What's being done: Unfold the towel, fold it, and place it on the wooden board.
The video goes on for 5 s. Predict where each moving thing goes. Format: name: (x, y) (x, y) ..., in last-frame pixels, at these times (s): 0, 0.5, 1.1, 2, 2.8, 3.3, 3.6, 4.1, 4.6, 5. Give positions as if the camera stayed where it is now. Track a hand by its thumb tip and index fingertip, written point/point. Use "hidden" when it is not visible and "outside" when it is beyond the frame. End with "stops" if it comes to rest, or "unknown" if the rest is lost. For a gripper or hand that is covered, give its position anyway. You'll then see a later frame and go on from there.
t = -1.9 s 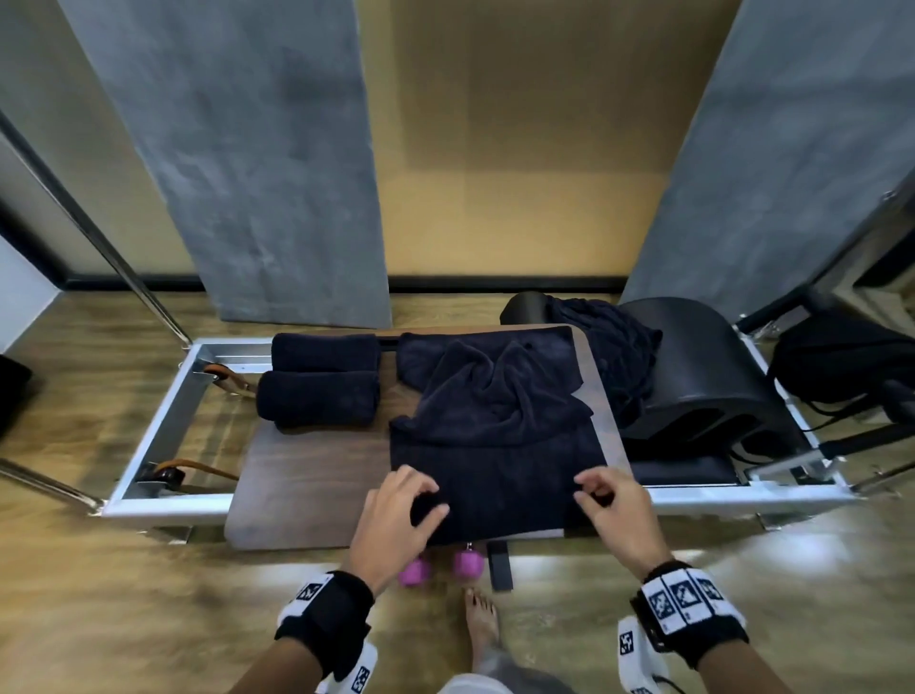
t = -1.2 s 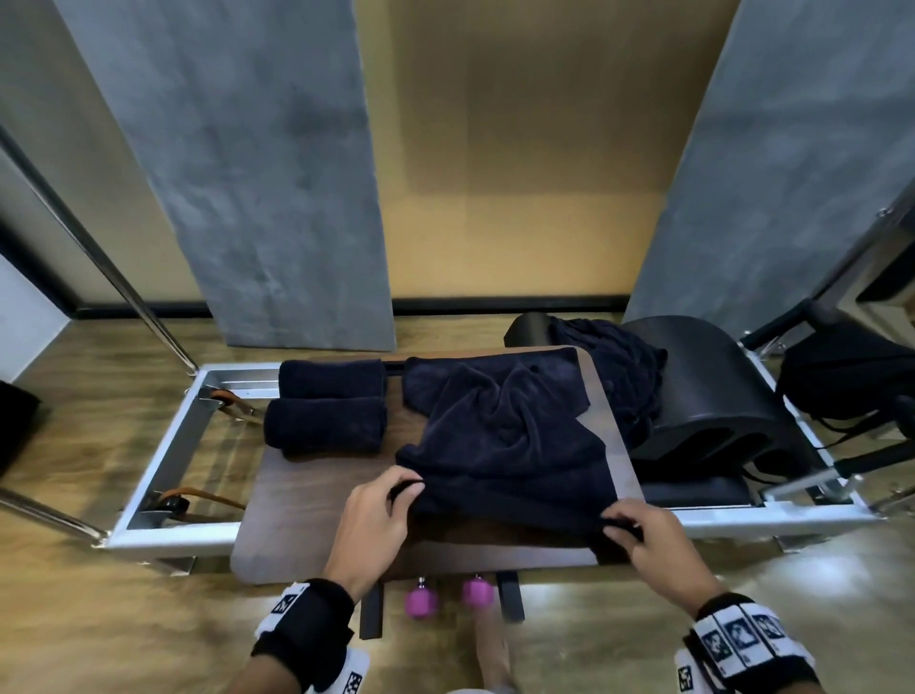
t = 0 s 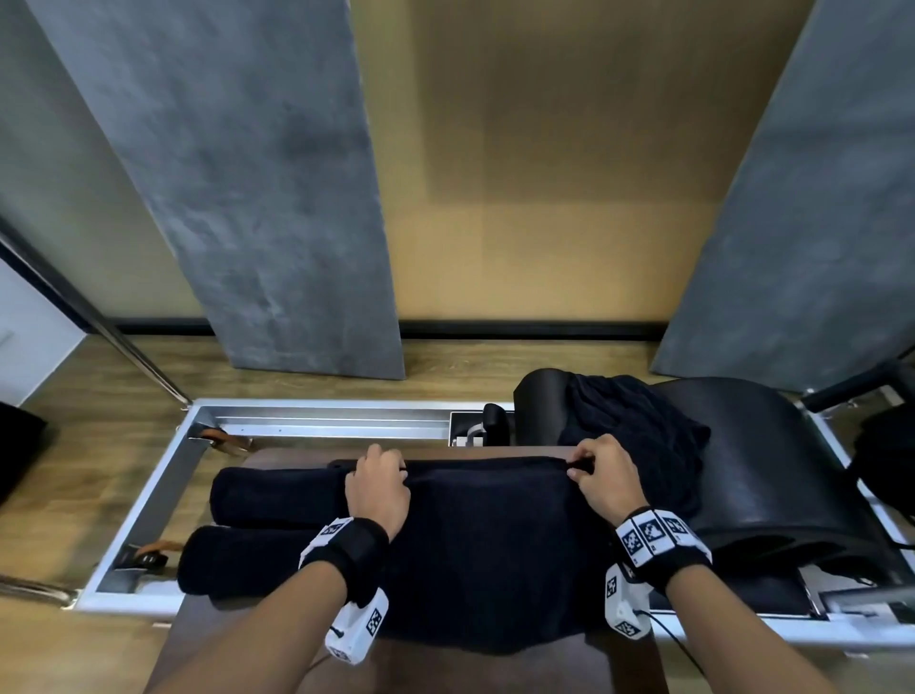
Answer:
dark navy towel with logo: (493, 551) (486, 561) (462, 613) (445, 679) (452, 597) (457, 660) outside (476, 642) (477, 642) (475, 659)
left hand: (396, 471)/(402, 471) (375, 469)/(383, 467) (235, 504)/(242, 523) (159, 532)/(161, 546) (211, 488)/(221, 491) outside outside (465, 635)/(447, 532) (466, 632)/(447, 535) outside/(432, 674)
right hand: (573, 475)/(571, 469) (601, 488)/(605, 485) (690, 562)/(737, 576) (798, 598)/(787, 630) (754, 517)/(731, 533) outside outside (579, 512)/(591, 510) (619, 511)/(614, 512) (565, 690)/(568, 691)

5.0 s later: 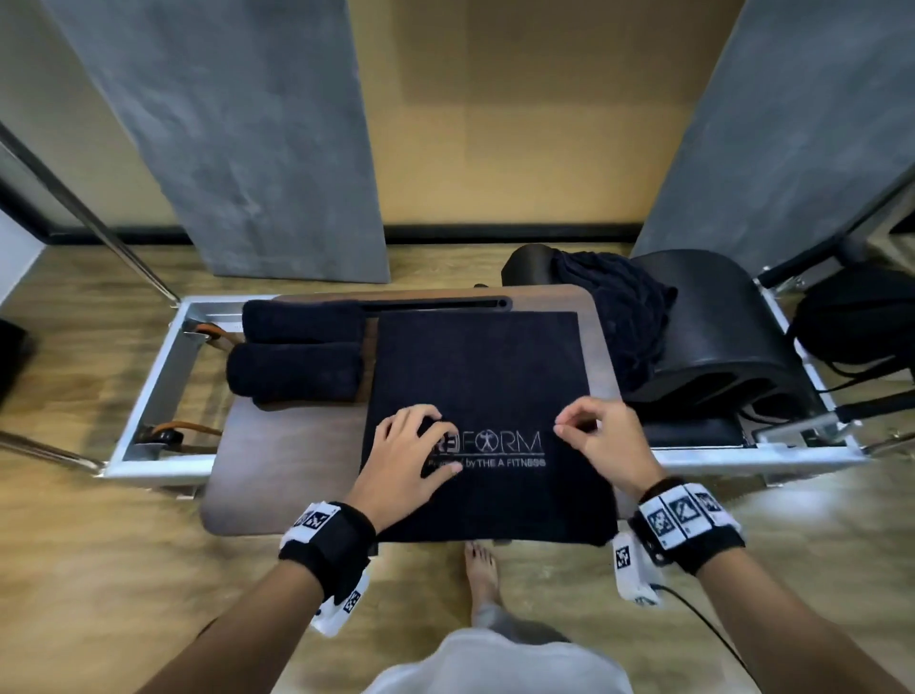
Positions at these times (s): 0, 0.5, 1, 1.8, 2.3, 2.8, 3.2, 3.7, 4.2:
dark navy towel with logo: (486, 422) (479, 424) (478, 418) (489, 367) (476, 365) (487, 398) (479, 413) (479, 410) (477, 404)
left hand: (460, 470)/(452, 437) (394, 537)/(432, 474) (399, 502)/(409, 498) (395, 314)/(406, 318) (500, 362)/(495, 369) (468, 422)/(462, 395) (467, 536)/(465, 488) (440, 496)/(444, 489) (439, 473)/(436, 480)
right hand: (556, 438)/(559, 435) (570, 549)/(550, 475) (594, 486)/(576, 474) (570, 306)/(565, 303) (555, 346)/(543, 342) (542, 470)/(519, 466) (514, 534)/(508, 504) (508, 523)/(510, 490) (523, 484)/(508, 474)

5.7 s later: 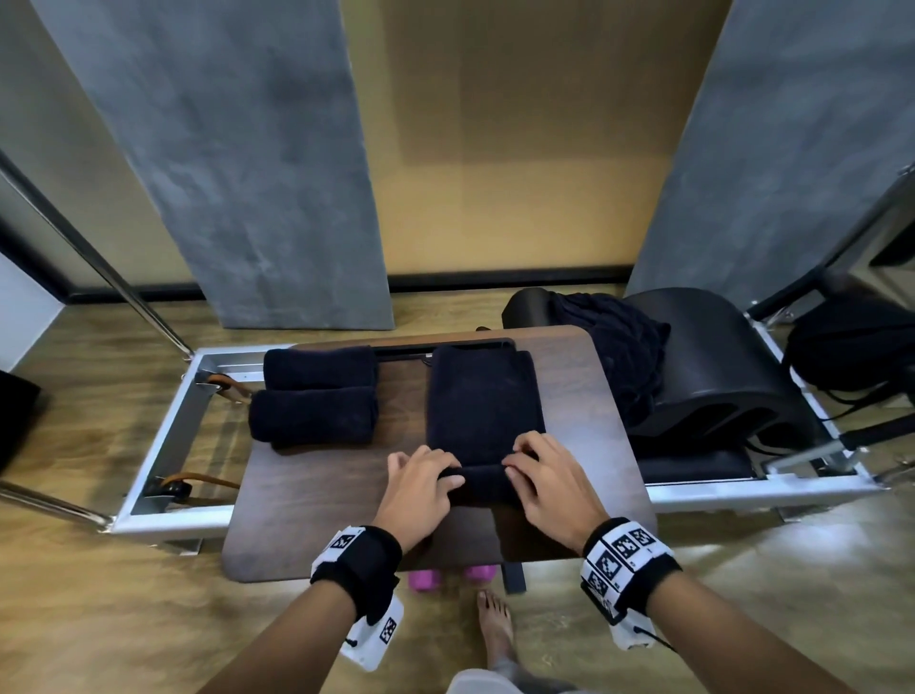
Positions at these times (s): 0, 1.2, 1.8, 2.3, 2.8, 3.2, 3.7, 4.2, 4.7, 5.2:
dark navy towel with logo: (483, 429) (484, 442) (486, 452) (489, 443) (491, 429) (493, 444) (430, 472) (329, 474) (323, 463) (325, 454)
left hand: (455, 472)/(463, 473) (475, 477)/(456, 434) (451, 452)/(446, 450) (448, 429)/(439, 414) (455, 395)/(436, 398) (455, 402)/(445, 421) (377, 430)/(379, 445) (269, 435)/(276, 450) (280, 471)/(263, 455) (274, 481)/(259, 455)
right hand: (509, 475)/(506, 467) (500, 470)/(500, 446) (509, 485)/(509, 445) (520, 433)/(524, 421) (516, 422)/(533, 400) (516, 419)/(536, 432) (439, 435)/(457, 448) (336, 493)/(364, 439) (343, 457)/(367, 455) (338, 479)/(370, 431)

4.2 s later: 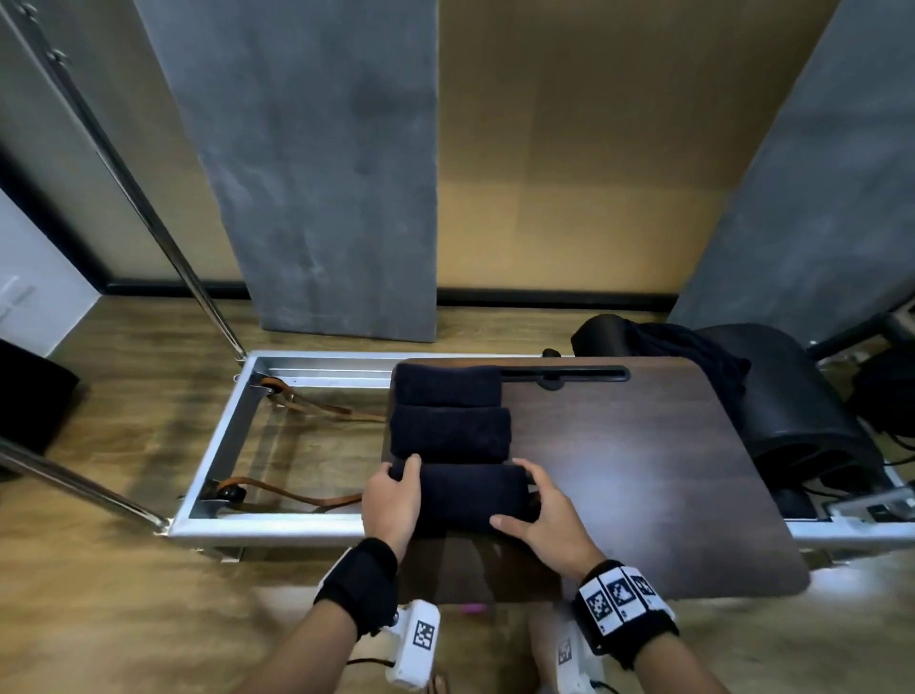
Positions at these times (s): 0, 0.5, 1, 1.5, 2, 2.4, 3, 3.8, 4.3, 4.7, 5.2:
dark navy towel with logo: (463, 497) (456, 485) (455, 475) (453, 476) (444, 478) stops
dark navy towel with logo: hidden hidden hidden hidden hidden (708, 385) (708, 385) (708, 385) (706, 381) (744, 370) outside
left hand: (411, 454)/(411, 468) (435, 493)/(402, 473) (417, 501)/(397, 473) (421, 507)/(394, 465) (431, 519)/(379, 497) (551, 518)/(532, 528) (781, 550)/(766, 557) (817, 433)/(810, 439) (727, 396)/(684, 386) (785, 361)/(773, 349) outside
right hand: (493, 520)/(511, 464) (494, 482)/(511, 480) (486, 504)/(514, 456) (507, 507)/(520, 493) (522, 519)/(534, 486) (568, 521)/(571, 516) (769, 555)/(766, 551) (849, 458)/(839, 457) (803, 415)/(796, 415) (813, 389)/(795, 369) outside

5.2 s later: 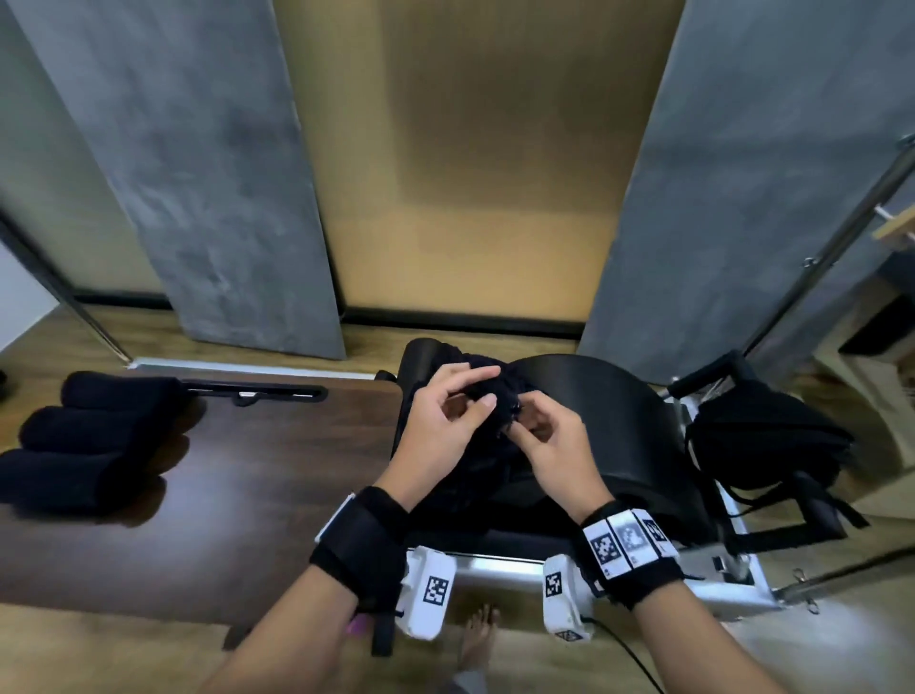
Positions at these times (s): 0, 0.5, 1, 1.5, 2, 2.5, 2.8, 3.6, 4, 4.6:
dark navy towel with logo: (479, 436) (436, 606) outside outside outside outside (153, 543) (281, 501) (281, 501) (257, 523)
left hand: (489, 399)/(498, 372) (400, 507)/(407, 482) (73, 567)/(97, 599) outside outside outside (48, 396)/(63, 400) (225, 379)/(214, 361) (186, 464)/(190, 470) (119, 581)/(105, 594)
right hand: (505, 423)/(505, 407) (454, 501)/(434, 472) outside/(85, 640) outside (119, 633)/(70, 643) (188, 530)/(184, 545) (303, 417)/(304, 426) (374, 392)/(384, 376) (336, 479)/(330, 474) (321, 601)/(312, 607)

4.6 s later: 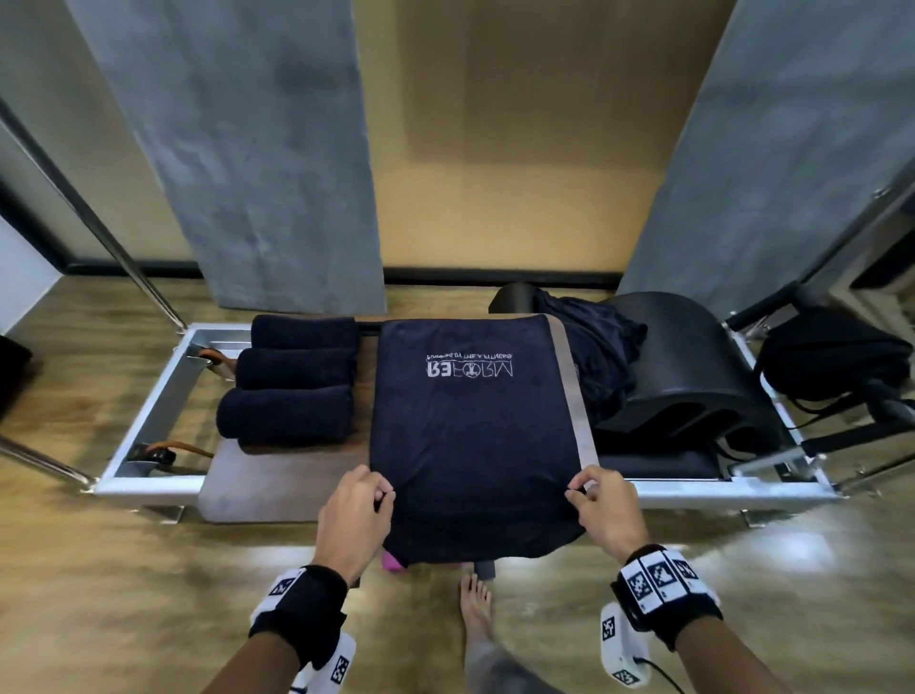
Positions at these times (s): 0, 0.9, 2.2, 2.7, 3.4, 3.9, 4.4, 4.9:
dark navy towel with logo: (475, 441) (478, 421) (468, 406) (473, 374) (475, 372) (477, 369) (461, 327) (476, 345)
left hand: (389, 492)/(389, 501) (425, 388)/(413, 386) (393, 487)/(402, 486) (406, 363)/(400, 353) (406, 321)/(404, 324) (407, 322)/(400, 311) (379, 281)/(371, 272) (338, 261)/(333, 265)
right hand: (569, 494)/(573, 496) (529, 383)/(541, 380) (549, 485)/(545, 485) (558, 383)/(556, 362) (531, 320)/(534, 317) (537, 321)/(542, 314) (568, 294)/(577, 292) (624, 270)/(623, 278)

